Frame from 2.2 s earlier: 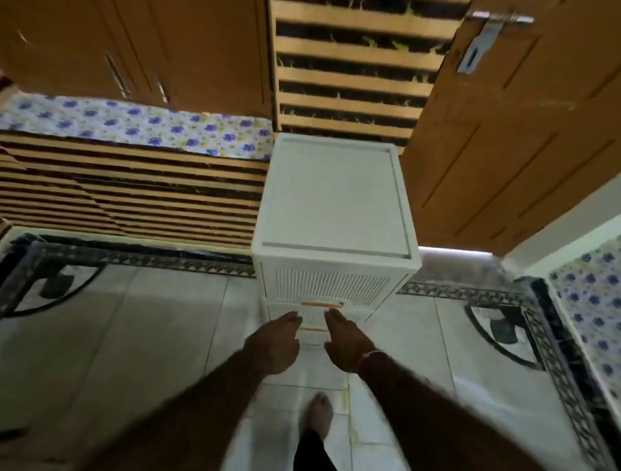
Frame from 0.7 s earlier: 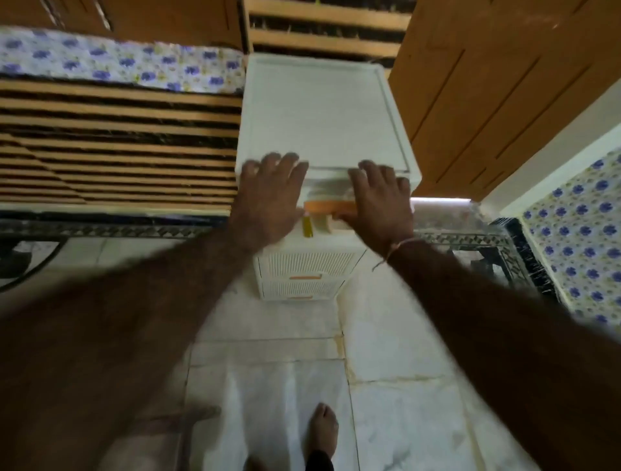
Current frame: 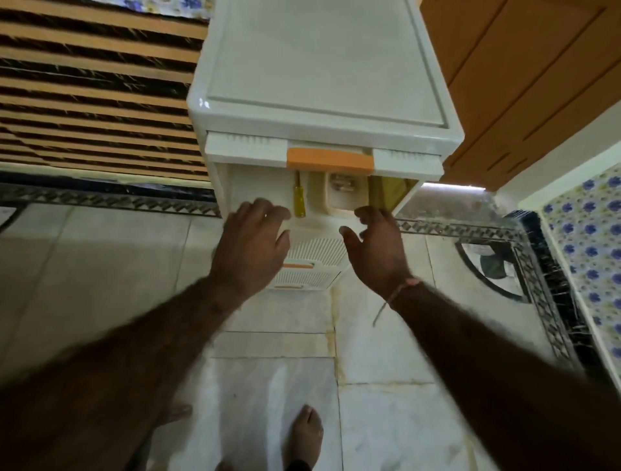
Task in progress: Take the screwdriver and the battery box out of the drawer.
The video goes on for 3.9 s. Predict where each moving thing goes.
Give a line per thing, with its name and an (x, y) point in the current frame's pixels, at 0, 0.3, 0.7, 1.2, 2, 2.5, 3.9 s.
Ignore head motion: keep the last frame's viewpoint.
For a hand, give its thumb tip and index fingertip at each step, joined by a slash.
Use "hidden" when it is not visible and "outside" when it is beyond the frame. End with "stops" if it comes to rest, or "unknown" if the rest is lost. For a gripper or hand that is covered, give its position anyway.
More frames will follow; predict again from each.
white ribbed drawer flap with orange handle: (327, 156) (327, 156) (327, 156) (327, 156) (327, 156) (327, 156) (315, 203)
yellow screwdriver: (299, 196) (299, 196) (298, 194) (272, 236) (303, 35) (313, 70) (313, 70)
cream plastic box with batteries: (345, 192) (345, 192) (346, 195) (306, 228) (359, 69) (356, 63) (356, 63)
left hand: (286, 230)/(285, 213) (306, 228)/(315, 205) (292, 215)/(293, 211) (272, 251)/(277, 247) (307, 59)/(305, 26) (313, 78)/(311, 75) (282, 287)/(289, 244)
right hand: (341, 228)/(355, 212) (342, 219)/(352, 195) (349, 205)/(351, 211) (334, 249)/(339, 240) (383, 79)/(382, 76) (387, 113)/(383, 109) (333, 282)/(326, 243)

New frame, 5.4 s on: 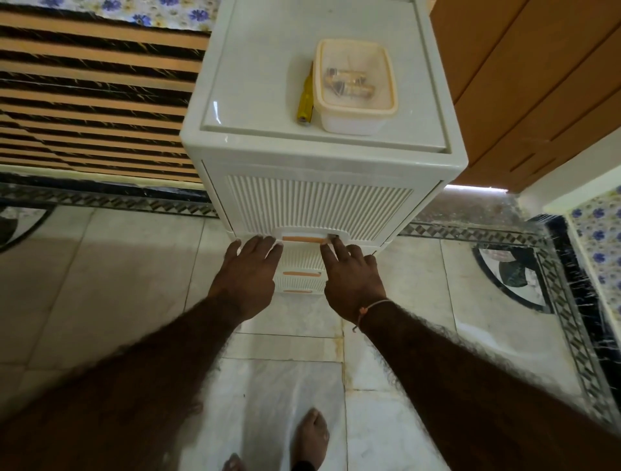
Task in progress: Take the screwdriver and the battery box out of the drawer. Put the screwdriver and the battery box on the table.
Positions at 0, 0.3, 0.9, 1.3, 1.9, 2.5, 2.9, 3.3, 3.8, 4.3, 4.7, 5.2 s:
yellow screwdriver: (307, 95) (307, 95) (307, 95) (307, 95) (307, 95) (307, 95) (307, 95) (187, 70) outside outside outside outside
cream plastic box with batteries: (355, 84) (355, 84) (355, 84) (355, 84) (355, 84) (355, 84) (355, 84) (343, 77) (135, 19) outside outside outside

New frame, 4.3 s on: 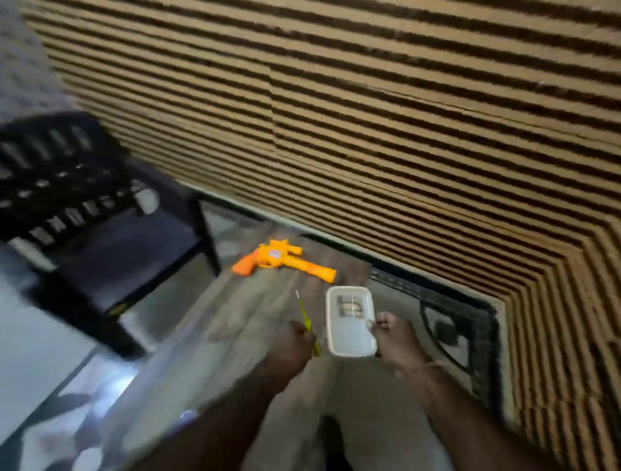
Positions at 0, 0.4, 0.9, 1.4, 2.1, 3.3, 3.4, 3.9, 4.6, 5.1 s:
yellow screwdriver: (308, 322) (231, 378) (221, 402) (226, 402) (221, 403) stops
cream plastic box with batteries: (351, 321) (266, 346) (244, 379) (239, 380) stops
left hand: (307, 342)/(311, 351) (241, 387)/(248, 391) (229, 406)/(229, 411) (226, 413)/(225, 416) (127, 432)/(132, 423) outside/(16, 266) outside/(20, 250) (5, 195)/(30, 175) (209, 180)/(232, 177) (281, 259)/(304, 264)
right hand: (364, 327)/(366, 332) (276, 338)/(278, 338) (254, 366)/(255, 367) (249, 369)/(247, 362) (202, 371)/(204, 357) (86, 257)/(108, 237) (78, 244)/(102, 226) (66, 196)/(93, 192) (248, 202)/(271, 204) (297, 281)/(321, 301)

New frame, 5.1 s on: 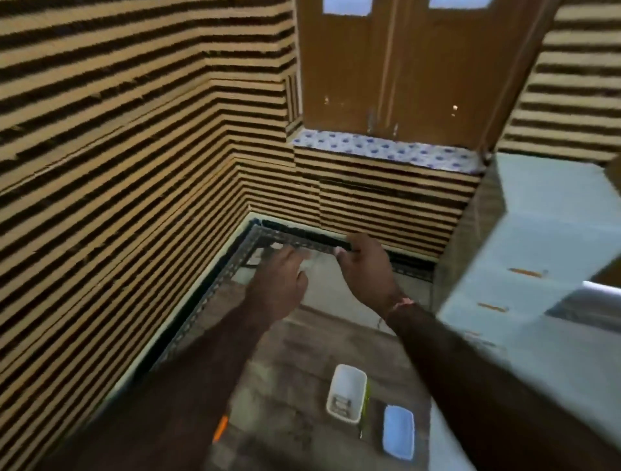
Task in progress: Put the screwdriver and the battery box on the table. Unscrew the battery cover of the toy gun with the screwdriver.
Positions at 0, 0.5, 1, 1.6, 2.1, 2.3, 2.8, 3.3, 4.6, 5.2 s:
yellow screwdriver: (365, 406) (365, 406) (365, 406) (365, 406) (365, 406) (365, 409) (367, 418) (316, 423) (264, 417) (261, 415)
orange toy gun: (220, 427) (220, 427) (208, 366) outside outside outside (205, 417) outside (190, 410) (189, 414)
left hand: (302, 275)/(308, 257) (287, 328)/(292, 322) (254, 332)/(258, 325) (171, 386)/(180, 392) (220, 416)/(232, 408) (229, 396)/(235, 400) (235, 379)/(246, 363) (208, 422)/(244, 388) (242, 372)/(249, 364) (240, 374)/(251, 361)
right hand: (336, 248)/(346, 239) (312, 341)/(325, 336) (196, 424)/(223, 397) (205, 447)/(220, 425) (213, 467)/(228, 438) (326, 437)/(330, 430) (365, 423)/(371, 421) (310, 440)/(300, 451) (246, 413)/(249, 411) (245, 414)/(247, 412)

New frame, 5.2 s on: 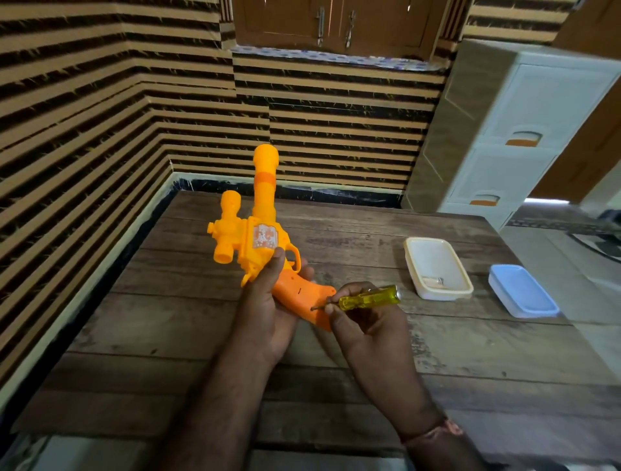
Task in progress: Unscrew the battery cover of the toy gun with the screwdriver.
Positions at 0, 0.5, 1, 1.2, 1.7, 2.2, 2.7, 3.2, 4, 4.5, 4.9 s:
right hand: (327, 306)/(328, 302) (333, 308)/(373, 258) (351, 280)/(371, 247) (371, 274)/(381, 247) (369, 272)/(371, 248) (370, 271)/(375, 241) (369, 275)/(378, 245) (366, 283)/(373, 252) (361, 279)/(372, 243) (366, 274)/(379, 239) (362, 274)/(376, 243)

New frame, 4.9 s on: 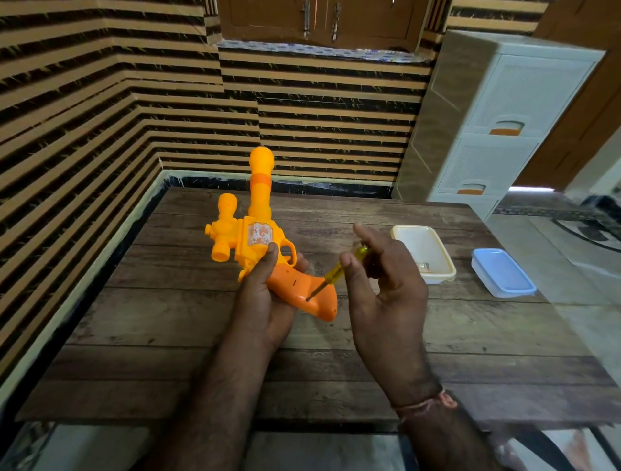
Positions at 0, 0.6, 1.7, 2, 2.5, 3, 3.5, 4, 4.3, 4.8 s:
yellow screwdriver: (337, 273) (337, 273) (336, 271) (335, 270) (324, 254) (318, 263) (327, 288) (324, 287) (310, 297) (313, 294)
orange toy gun: (260, 232) (260, 234) (258, 232) (257, 232) (242, 224) (242, 221) (244, 219) (250, 218) (246, 222) (234, 219)
left hand: (281, 247)/(285, 241) (280, 247)/(284, 242) (280, 246)/(283, 241) (280, 246)/(281, 241) (270, 238)/(276, 236) (265, 238)/(274, 236) (266, 239)/(273, 234) (276, 237)/(277, 231) (266, 239)/(267, 235) (256, 236)/(252, 227)
right hand: (347, 257)/(358, 227) (349, 262)/(359, 234) (346, 256)/(359, 235) (350, 261)/(356, 235) (321, 241)/(337, 219) (321, 253)/(329, 249) (325, 292)/(325, 276) (310, 289)/(321, 279) (300, 287)/(301, 280) (314, 298)/(304, 284)

